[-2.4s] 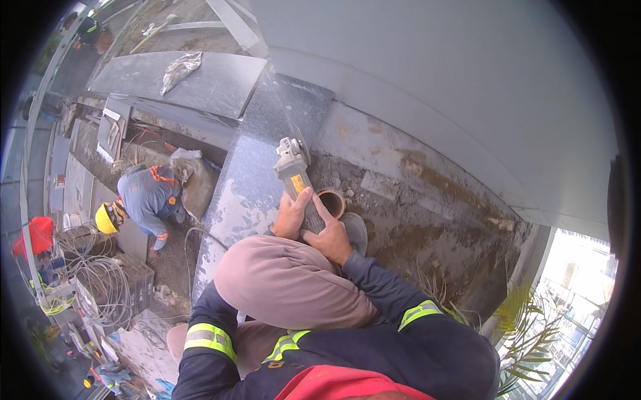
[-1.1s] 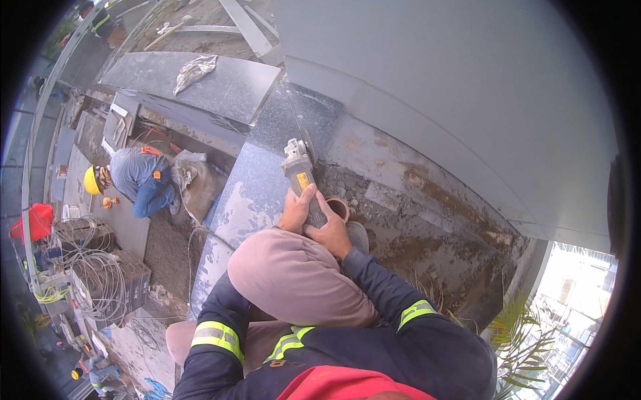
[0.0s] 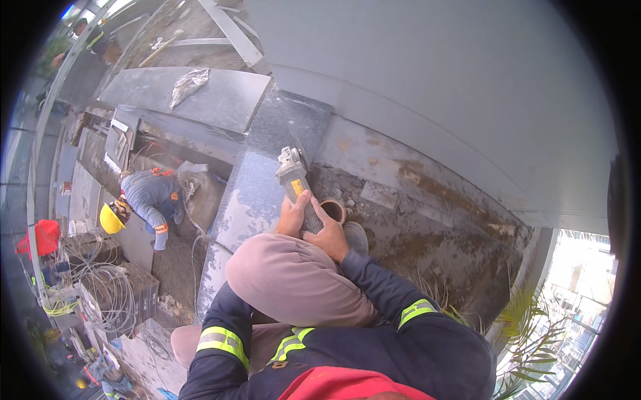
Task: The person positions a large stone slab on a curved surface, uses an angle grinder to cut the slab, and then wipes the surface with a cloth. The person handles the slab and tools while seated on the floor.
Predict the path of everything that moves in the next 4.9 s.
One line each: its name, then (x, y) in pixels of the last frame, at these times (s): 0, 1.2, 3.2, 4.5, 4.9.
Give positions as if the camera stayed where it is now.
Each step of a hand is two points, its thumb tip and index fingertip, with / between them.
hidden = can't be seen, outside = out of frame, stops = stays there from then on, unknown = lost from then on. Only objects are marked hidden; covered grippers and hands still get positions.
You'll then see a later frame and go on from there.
angle grinder: (295, 182) (64, 355) outside outside (259, 398)
left hand: (305, 192)/(304, 191) (70, 344)/(66, 338) outside outside/(244, 398) outside/(254, 395)
right hand: (306, 234)/(314, 196) (188, 243)/(141, 220) (208, 230)/(187, 213) (228, 174)/(211, 161) (225, 176)/(212, 161)

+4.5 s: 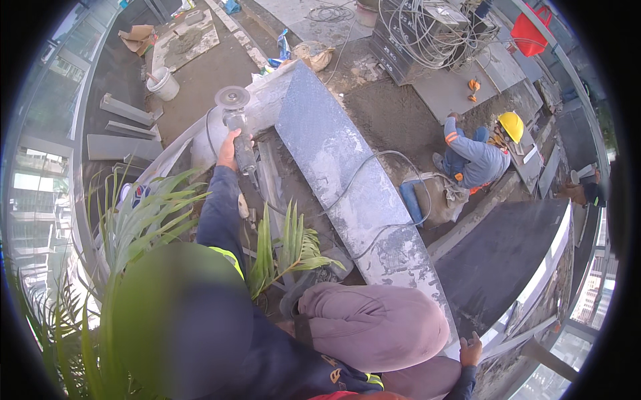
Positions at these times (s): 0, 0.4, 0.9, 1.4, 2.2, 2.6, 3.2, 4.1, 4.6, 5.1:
angle grinder: (238, 132) (231, 146) (215, 129) hidden hidden hidden hidden hidden hidden hidden
triangular stone offcut: hidden hidden hidden (417, 368) (418, 344) (406, 359) (505, 326) (498, 357) stops
left hand: (237, 129)/(243, 130) (233, 138)/(238, 140) (246, 144)/(226, 144) (295, 164)/(282, 143) (370, 154)/(380, 142) (322, 171)/(324, 159) (348, 199)/(351, 184) (336, 193)/(339, 181) (337, 198)/(341, 185) (440, 218)/(441, 203)
right hand: (461, 340)/(476, 331) (463, 337)/(475, 330) (467, 341)/(475, 339) (424, 378)/(413, 386) (429, 379)/(423, 376) (421, 396)/(414, 391) (502, 379)/(503, 372) (438, 364)/(441, 364) (428, 375)/(433, 379) (420, 379)/(422, 382)

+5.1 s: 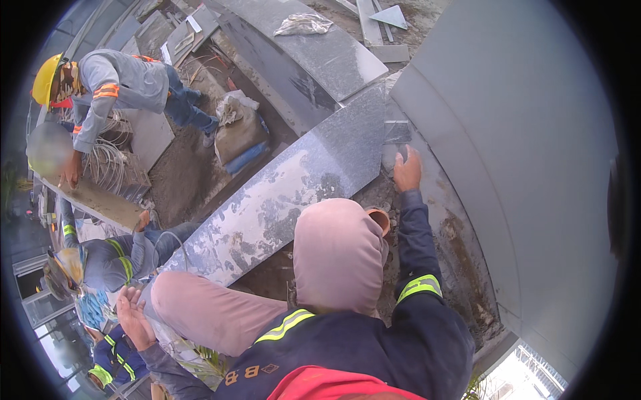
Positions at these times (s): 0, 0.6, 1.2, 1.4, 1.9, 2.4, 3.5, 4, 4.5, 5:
left hand: (127, 298)/(127, 287) (301, 217)/(301, 213) (363, 186)/(358, 185) (360, 185)/(355, 184) (371, 195)/(375, 188) (326, 229)/(320, 216) (203, 281)/(198, 281) (144, 395)/(136, 399) (233, 309)/(236, 324) (251, 316)/(259, 321)
right hand: (397, 155)/(408, 146) (388, 160)/(401, 138) (374, 155)/(380, 119) (369, 160)/(378, 119) (373, 162)/(383, 118) (384, 162)/(387, 115) (376, 117)/(375, 92) (331, 102)/(327, 76) (301, 95)/(283, 75) (251, 211)/(231, 192)

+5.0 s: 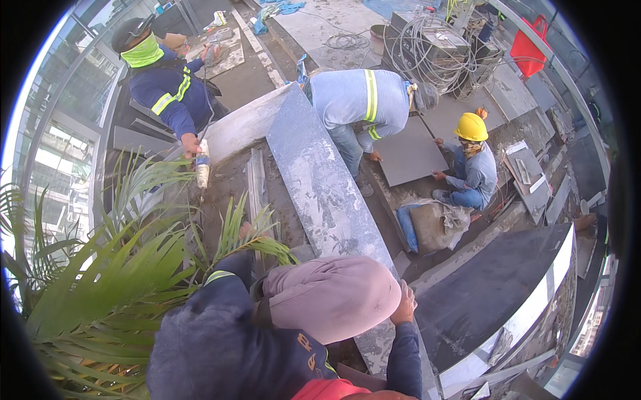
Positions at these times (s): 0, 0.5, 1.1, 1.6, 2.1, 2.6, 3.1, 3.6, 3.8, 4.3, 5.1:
long gray stone slab: (330, 210) (330, 210) (330, 210) (330, 210) (330, 210) (330, 210) (324, 201) (330, 196) (330, 195) (327, 191) (323, 196)
left hand: (264, 245)/(253, 245) (256, 255)/(245, 255) (279, 247)/(269, 247) (240, 256)/(228, 258) (248, 257)/(240, 261) (259, 249)/(244, 247) (317, 257)/(322, 271) (314, 254)/(324, 264) (315, 255)/(323, 269) (332, 254)/(323, 267) (349, 273)/(342, 278)
right hand: (382, 299)/(403, 280) (381, 301)/(403, 282) (377, 289)/(406, 271) (377, 300)/(400, 281) (385, 299)/(409, 275) (377, 296)/(403, 283) (381, 289)/(393, 288) (381, 295)/(395, 289) (381, 294)/(394, 289) (380, 298)/(390, 293) (353, 317)/(363, 313)

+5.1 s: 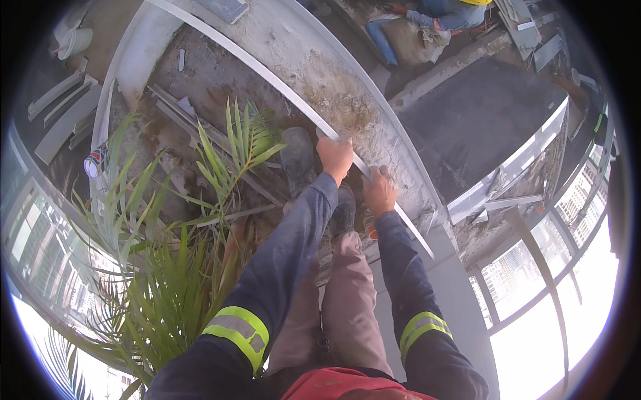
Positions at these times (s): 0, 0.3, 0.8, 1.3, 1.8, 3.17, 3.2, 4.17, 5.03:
long gray stone slab: (319, 120) (317, 129) (341, 159) (344, 178) (305, 162) (297, 154) (297, 155) (302, 159) (309, 173)
left hand: (349, 136)/(342, 142) (336, 140)/(332, 138) (315, 132)/(306, 124) (284, 116)/(275, 110) (282, 114)/(274, 106) (289, 143)/(280, 139) (288, 144)/(280, 140) (301, 156)/(292, 152) (372, 242)/(352, 237)
right hand: (364, 178)/(372, 172) (356, 183)/(362, 175) (389, 228)/(395, 213) (409, 223)/(421, 216) (410, 215)/(432, 211) (399, 239)/(394, 247) (399, 239)/(394, 247) (395, 235)/(399, 237) (412, 224)/(434, 216)

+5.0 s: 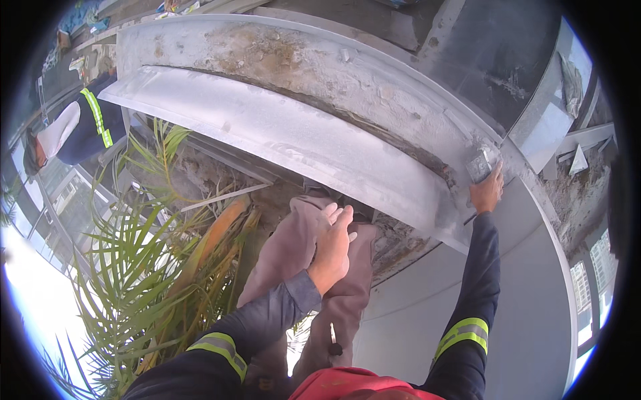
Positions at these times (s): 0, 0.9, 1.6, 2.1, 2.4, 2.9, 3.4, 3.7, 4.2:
small gray stone block: (483, 163) (378, 230) hidden hidden hidden hidden hidden hidden hidden
flat hand trowel: hidden hidden (487, 195) (414, 141) (462, 146) (458, 165) (459, 164) (457, 164) (452, 128)
thin stone strips: hidden (424, 122) (424, 122) (424, 122) (424, 122) (424, 122) (375, 86) (325, 107) (224, 198)
left hand: (347, 208)/(337, 206) (389, 226)/(389, 218) (380, 215)/(381, 209) (366, 188)/(362, 179) (374, 184)/(369, 170) (406, 113)/(426, 106) (406, 107)/(411, 106) (385, 108)/(393, 96) (215, 178)/(204, 175)
right hand: (472, 180)/(502, 160) (366, 245)/(381, 243) (499, 177)/(496, 173) (416, 133)/(435, 132) (452, 139)/(467, 141) (449, 166)/(465, 156) (452, 165)/(465, 151) (449, 165)/(460, 154) (451, 109)/(459, 122)

